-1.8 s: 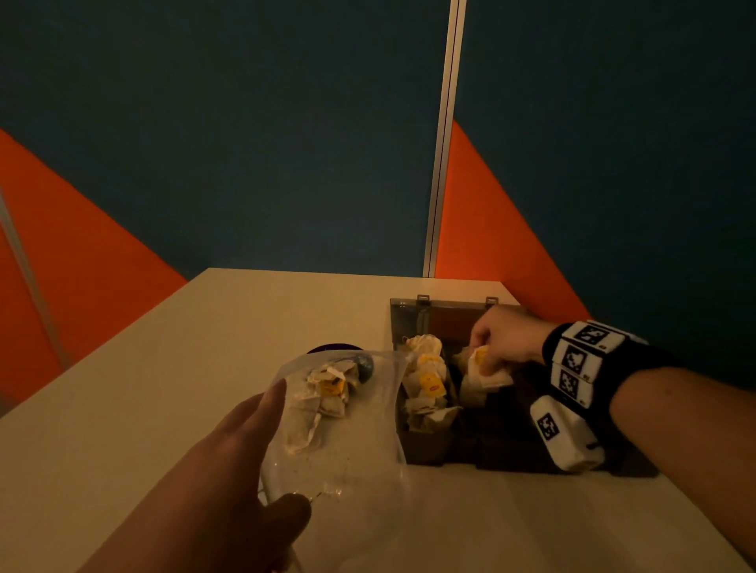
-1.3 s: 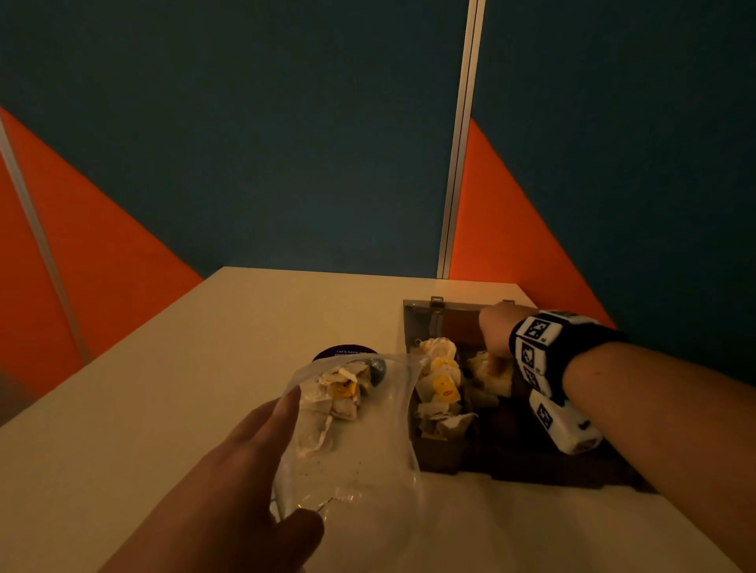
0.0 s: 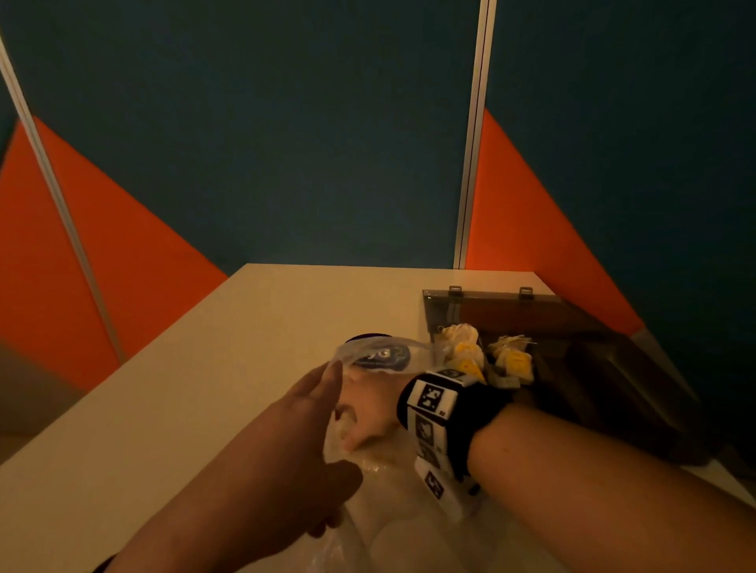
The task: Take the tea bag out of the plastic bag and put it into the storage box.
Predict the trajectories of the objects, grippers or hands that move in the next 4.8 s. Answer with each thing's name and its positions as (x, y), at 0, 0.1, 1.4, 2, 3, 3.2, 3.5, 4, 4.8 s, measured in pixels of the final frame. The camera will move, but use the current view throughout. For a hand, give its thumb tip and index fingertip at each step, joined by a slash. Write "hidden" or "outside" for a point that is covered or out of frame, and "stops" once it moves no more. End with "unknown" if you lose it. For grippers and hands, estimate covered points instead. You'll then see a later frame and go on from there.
clear plastic bag: (378, 455) (381, 453) (360, 456) (360, 461) (365, 456) (368, 455) (373, 450) (379, 443) (380, 438)
tea bag with yellow tag: hidden hidden hidden (364, 405) (380, 447) (381, 446) (427, 371) (532, 367) (522, 377)
left hand: (363, 467)/(354, 346) (358, 465)/(345, 344) (337, 489)/(344, 409) (358, 487)/(352, 400) (365, 496)/(371, 415) (366, 495)/(371, 424) (363, 490)/(365, 410) (371, 488)/(365, 397) (376, 491)/(367, 401)
right hand: (336, 452)/(337, 420) (344, 467)/(342, 444) (358, 432)/(347, 398) (371, 388)/(366, 384) (368, 433)/(372, 419) (379, 428)/(372, 401) (433, 358)/(423, 339) (531, 357)/(502, 339) (533, 369)/(506, 371)

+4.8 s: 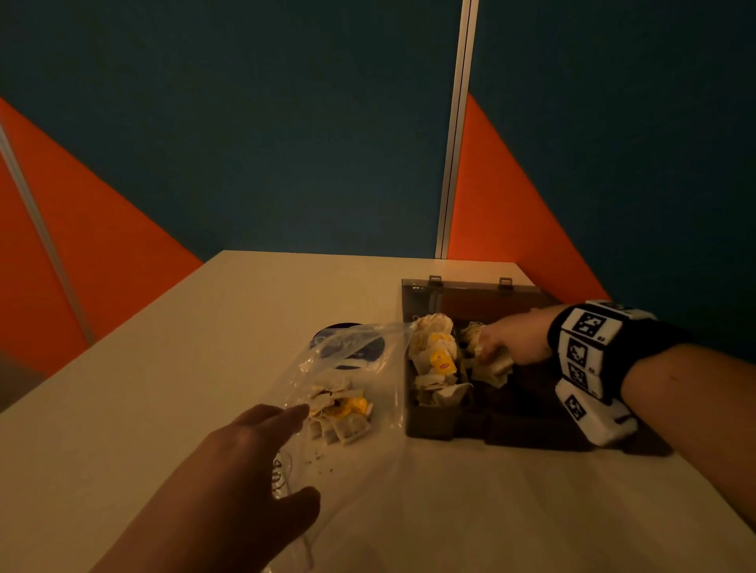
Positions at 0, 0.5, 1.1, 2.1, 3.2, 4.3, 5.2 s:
clear plastic bag: (337, 431) (341, 442) (333, 448) (326, 456) (329, 454) stops
left hand: (328, 486)/(326, 392) (334, 482)/(311, 363) (315, 494)/(305, 375) (316, 497)/(300, 372) (312, 502)/(300, 376) (312, 501)/(302, 373) (319, 499)/(308, 372)
right hand: (505, 360)/(479, 361) (351, 430)/(328, 423) (306, 468)/(295, 434) (349, 418)/(330, 427) (330, 405)/(317, 395) (330, 430)/(309, 406) (336, 395)/(320, 397)

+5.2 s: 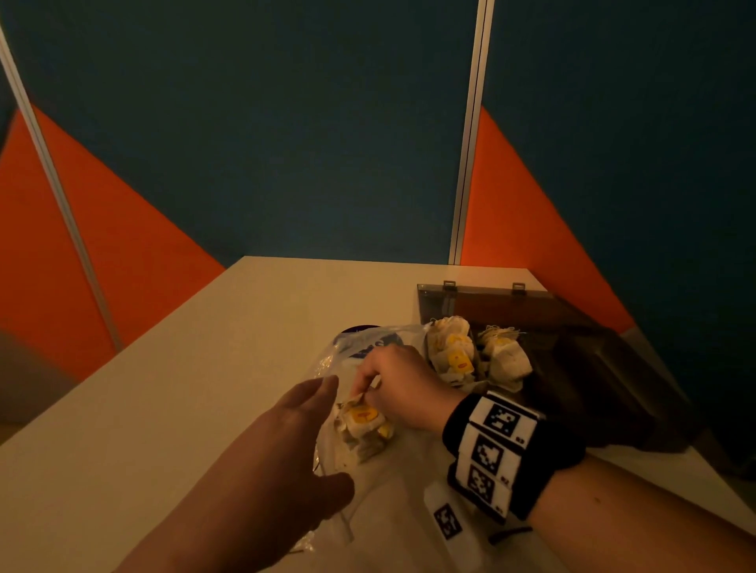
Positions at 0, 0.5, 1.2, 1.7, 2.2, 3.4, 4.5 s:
clear plastic bag: (363, 435) (364, 431) (371, 422) (369, 430) (365, 435) (359, 436) (371, 428)
tea bag with yellow tag: (361, 416) (372, 377) (526, 389) (520, 377) stops
tea bag with yellow tag: hidden hidden (377, 418) (377, 418) (377, 418) (369, 433) (526, 379)
right hand: (364, 389)/(348, 391) (387, 360)/(365, 372) (531, 381)/(514, 394) (434, 349)/(425, 349) (381, 370)/(366, 372) (358, 417)/(347, 393) (526, 364)/(515, 371)

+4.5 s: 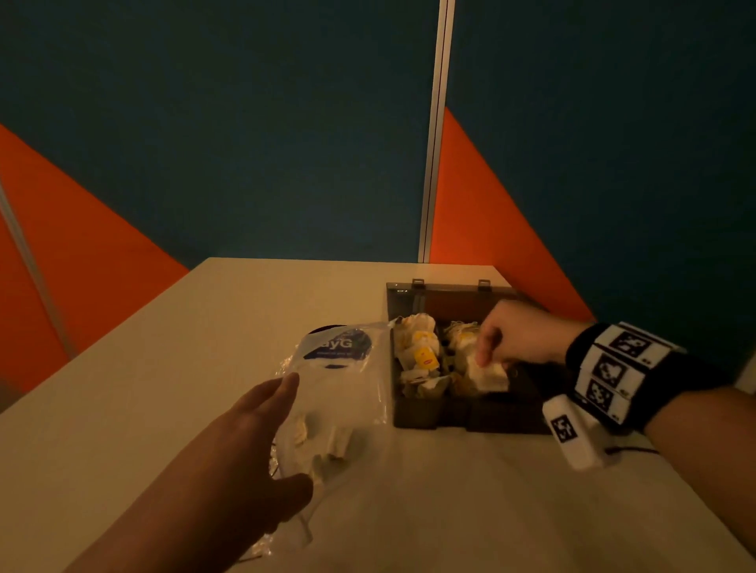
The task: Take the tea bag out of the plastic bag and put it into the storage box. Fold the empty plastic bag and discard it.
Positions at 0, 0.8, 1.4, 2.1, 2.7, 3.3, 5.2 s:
clear plastic bag: (331, 428) (328, 431) (318, 434) (316, 430) (312, 420) (321, 416) (187, 311)
tea bag with yellow tag: (486, 372) (469, 387) (469, 387) (469, 387) (469, 387) (469, 387) hidden
tea bag with yellow tag: (324, 445) (324, 445) (313, 426) (299, 457) (368, 387) (435, 320) hidden
left hand: (317, 477)/(302, 360) (314, 476)/(302, 355) (313, 492)/(316, 408) (317, 486)/(323, 401) (311, 478)/(312, 389) (318, 477)/(311, 384) unknown
right hand: (486, 358)/(476, 365) (330, 435)/(344, 416) (328, 411)/(315, 395) (304, 454)/(299, 441) (296, 439)/(291, 423) (452, 336)/(448, 321) (300, 266)/(294, 247)

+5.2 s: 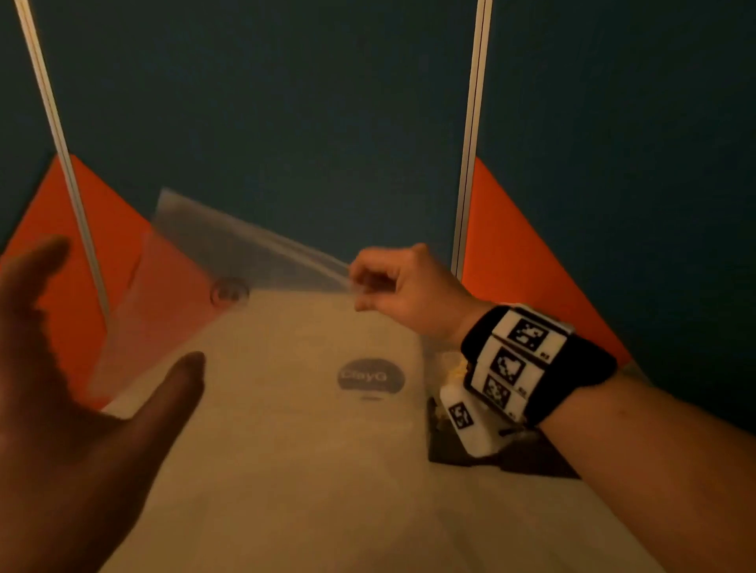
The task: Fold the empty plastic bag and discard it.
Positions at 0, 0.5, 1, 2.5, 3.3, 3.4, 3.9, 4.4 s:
clear plastic bag: (260, 343) (403, 347) (478, 378) (504, 367) (496, 392) (500, 400) (490, 447) (510, 388)
right hand: (353, 306)/(350, 289) (444, 283)/(453, 247) (562, 347)/(546, 305) (559, 379)/(547, 367) (574, 384)/(580, 394) (587, 377)/(580, 399) (545, 459)/(515, 396) (521, 382)/(513, 341)

